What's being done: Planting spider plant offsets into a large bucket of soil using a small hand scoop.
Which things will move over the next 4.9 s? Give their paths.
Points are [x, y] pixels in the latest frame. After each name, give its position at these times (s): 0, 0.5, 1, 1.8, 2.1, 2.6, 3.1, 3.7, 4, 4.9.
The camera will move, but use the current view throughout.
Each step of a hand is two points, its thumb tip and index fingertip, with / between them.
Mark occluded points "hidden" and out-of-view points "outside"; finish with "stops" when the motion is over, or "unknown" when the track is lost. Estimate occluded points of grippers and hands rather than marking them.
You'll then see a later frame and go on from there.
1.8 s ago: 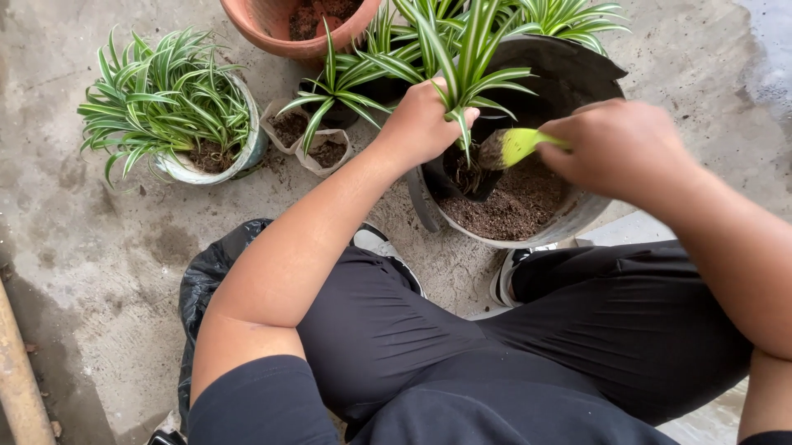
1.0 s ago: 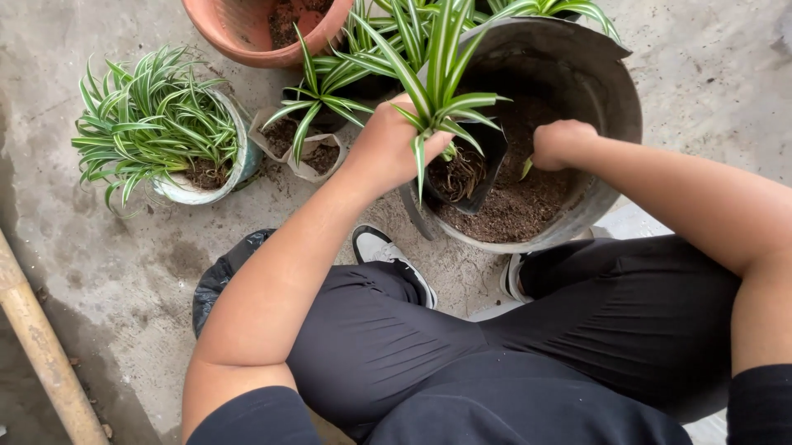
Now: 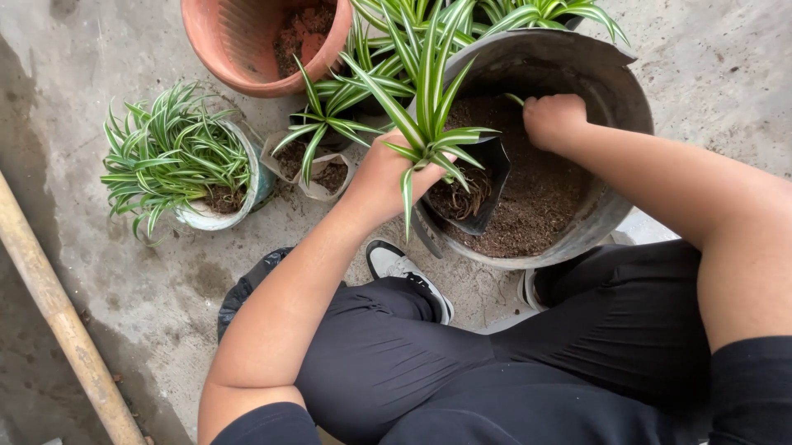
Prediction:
lime green hand scoop: [515, 100] [500, 123] [518, 145] [570, 125] [519, 168] [481, 169] [476, 171] [477, 190] [562, 126] [504, 136]
spider plant offset: [428, 131] [428, 131] [414, 123] [408, 116] [407, 119] [414, 137] [419, 141] [417, 132] [408, 135] [424, 153]
left hand: [449, 155]/[444, 160] [447, 151]/[439, 164] [430, 156]/[423, 153] [427, 151]/[422, 145] [426, 149]/[418, 159] [427, 166]/[427, 153] [431, 171]/[422, 170] [431, 159]/[425, 163] [425, 163]/[421, 162] [442, 171]/[428, 192]
right hand: [539, 118]/[544, 112] [520, 136]/[525, 126] [539, 142]/[540, 142] [609, 128]/[613, 133] [553, 163]/[560, 170] [498, 179]/[501, 164] [496, 178]/[505, 181] [505, 180]/[535, 204] [599, 114]/[632, 118] [534, 134]/[539, 139]

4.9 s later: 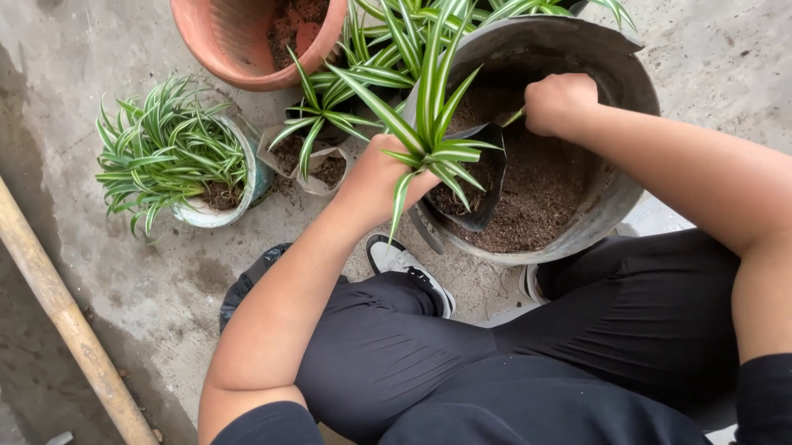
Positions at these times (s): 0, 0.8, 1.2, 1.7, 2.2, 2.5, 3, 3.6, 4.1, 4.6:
lime green hand scoop: [512, 117] [531, 172] [518, 120] [504, 98] [501, 115] [524, 111] [551, 106] [445, 206] [439, 205] [548, 97]
spider plant offset: [428, 136] [428, 141] [428, 143] [424, 145] [411, 137] [402, 116] [384, 93] [425, 103] [422, 108] [402, 116]
left hand: [447, 154]/[433, 177] [451, 172]/[444, 172] [448, 173]/[438, 174] [455, 158]/[433, 186] [437, 163]/[427, 170] [431, 156]/[413, 149] [413, 136]/[405, 143] [433, 138]/[422, 150] [438, 140]/[419, 165] [425, 152]/[421, 141]
right hand: [544, 115]/[549, 120] [521, 138]/[547, 132] [545, 105]/[553, 114] [515, 109]/[521, 113] [521, 123]/[523, 113] [553, 120]/[555, 108] [592, 118]/[593, 96] [478, 213]/[482, 204] [466, 215]/[480, 211] [584, 91]/[612, 118]

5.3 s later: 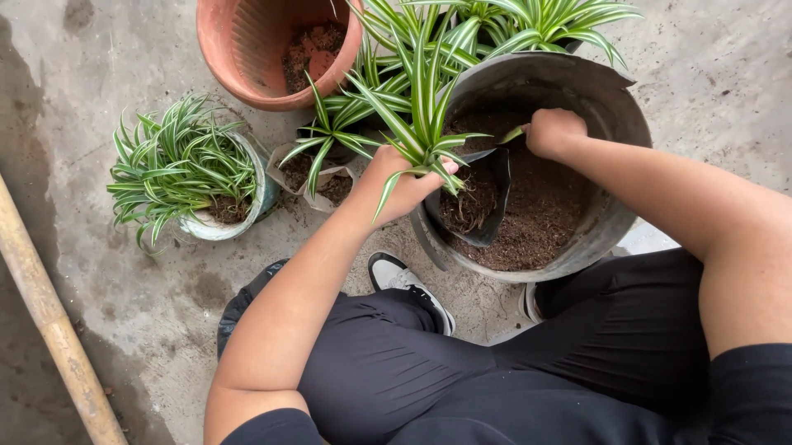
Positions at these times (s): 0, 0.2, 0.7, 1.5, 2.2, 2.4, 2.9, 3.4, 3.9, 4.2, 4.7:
lime green hand scoop: [514, 133] [509, 125] [529, 129] [491, 201] [444, 217] [446, 215] [514, 184] [524, 144] [513, 135] [507, 132] [509, 128]
spider plant offset: [426, 138] [424, 136] [412, 121] [414, 111] [426, 124] [431, 128] [425, 130] [423, 153] [431, 164] [433, 166] [495, 232]
left hand: [449, 165]/[445, 166] [449, 163]/[446, 158] [438, 158]/[429, 159] [437, 146]/[425, 154] [446, 157]/[436, 152] [447, 161]/[435, 155] [447, 163]/[436, 160] [449, 175]/[442, 175] [456, 189]/[451, 196] [455, 193]/[451, 203] [464, 232]/[467, 240]
right hand: [529, 124]/[545, 138] [522, 128]/[533, 130] [556, 139]/[561, 132] [534, 208]/[532, 195] [470, 227]/[487, 228] [471, 226]/[488, 224] [557, 183]/[580, 204] [550, 145]/[559, 152] [531, 134]/[541, 146] [520, 136]/[533, 140] [540, 145]/[542, 128]

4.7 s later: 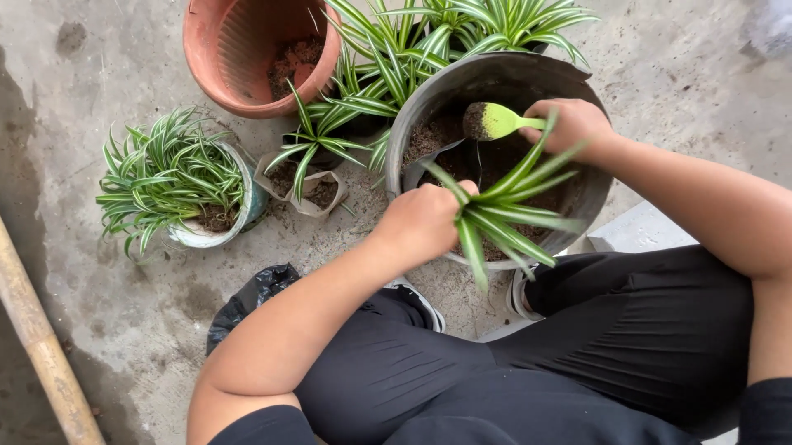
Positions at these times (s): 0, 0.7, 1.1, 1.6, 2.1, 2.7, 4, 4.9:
lime green hand scoop: [499, 121] [499, 156] [455, 183] [443, 182] [528, 118] [502, 185] [508, 156] [544, 192]
spider plant offset: [489, 206] [517, 240] [512, 247] [511, 251] [507, 255] [499, 261] [494, 270] [490, 276]
left hand: [460, 207]/[463, 216] [488, 233]/[489, 204] [486, 235]/[493, 213] [484, 239]/[492, 217] [485, 243]/[486, 218] [471, 253]/[491, 232] [470, 258]/[480, 231] [460, 259]/[487, 240]
right hand: [528, 135]/[530, 121] [541, 153]/[542, 136] [474, 179]/[492, 173] [459, 179]/[480, 176] [584, 96]/[593, 94] [516, 159]/[527, 164] [530, 138]/[539, 149] [516, 153]/[536, 159]

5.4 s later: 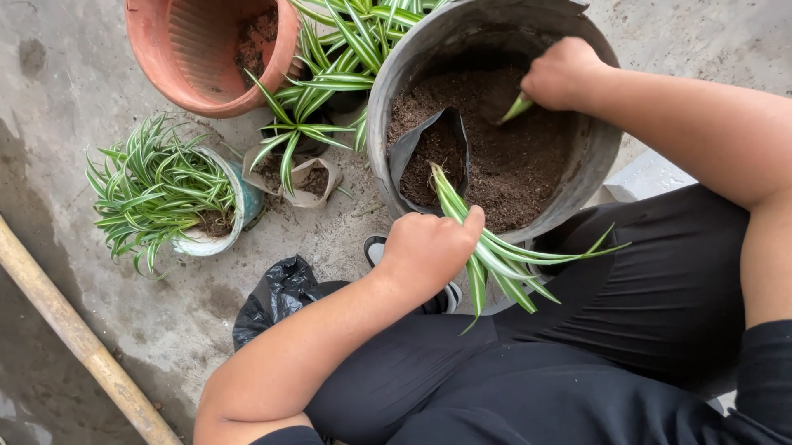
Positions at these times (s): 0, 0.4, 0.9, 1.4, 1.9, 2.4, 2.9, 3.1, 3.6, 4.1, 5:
lime green hand scoop: [517, 108] [539, 127] [500, 87] [500, 75] [480, 71] [486, 59] [487, 107] [438, 142] [413, 156] [429, 139] [514, 89]
spider plant offset: [486, 244] [487, 246] [487, 246] [497, 242] [500, 235] [499, 222] [507, 218] [512, 218] [510, 221] [513, 220] [394, 130]
left hand: [452, 233]/[476, 209] [452, 233]/[476, 211] [458, 230]/[457, 226] [458, 227]/[478, 204] [463, 221]/[477, 199] [464, 219]/[471, 191] [478, 215]/[474, 179] [473, 206]/[476, 182] [475, 211]/[478, 185] [478, 213]/[482, 186] [403, 154]/[410, 158]
right hand: [524, 83]/[554, 84] [501, 86]/[535, 87] [529, 66]/[539, 78] [509, 83]/[528, 84] [493, 75]/[504, 77] [516, 69]/[522, 60] [527, 100]/[532, 90] [464, 140]/[468, 123] [433, 143]/[454, 143] [448, 127]/[475, 128] [535, 79]/[549, 81]

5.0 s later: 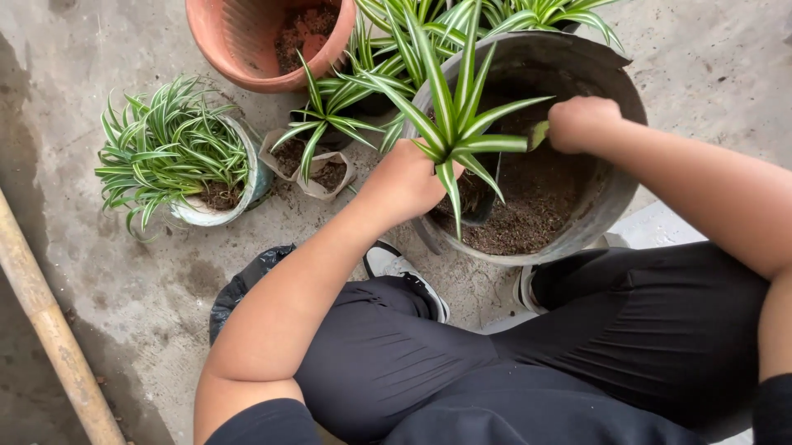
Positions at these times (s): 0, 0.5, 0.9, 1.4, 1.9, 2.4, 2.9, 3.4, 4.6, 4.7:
lime green hand scoop: [538, 133] [518, 127] [531, 106] [558, 94] [519, 170] [483, 199] [472, 194] [478, 185] [532, 106] [529, 104]
spider plant offset: [450, 133] [447, 125] [443, 117] [424, 96] [430, 93] [458, 109] [455, 110] [455, 108] [438, 116] [439, 115]
left hand: [456, 157]/[456, 163] [450, 148]/[452, 153] [454, 142]/[449, 131] [437, 131]/[432, 134] [440, 133]/[436, 124] [457, 139]/[444, 148] [457, 144]/[444, 152] [455, 142]/[444, 151] [450, 139]/[449, 131] [451, 137]/[450, 132]
right hand: [559, 129]/[569, 134] [532, 137]/[543, 134] [548, 116]/[553, 111] [592, 111]/[595, 99] [559, 172]/[556, 152] [508, 182]/[540, 187] [509, 180]/[532, 185] [514, 170]/[529, 176] [549, 105]/[564, 117] [543, 102]/[560, 115]

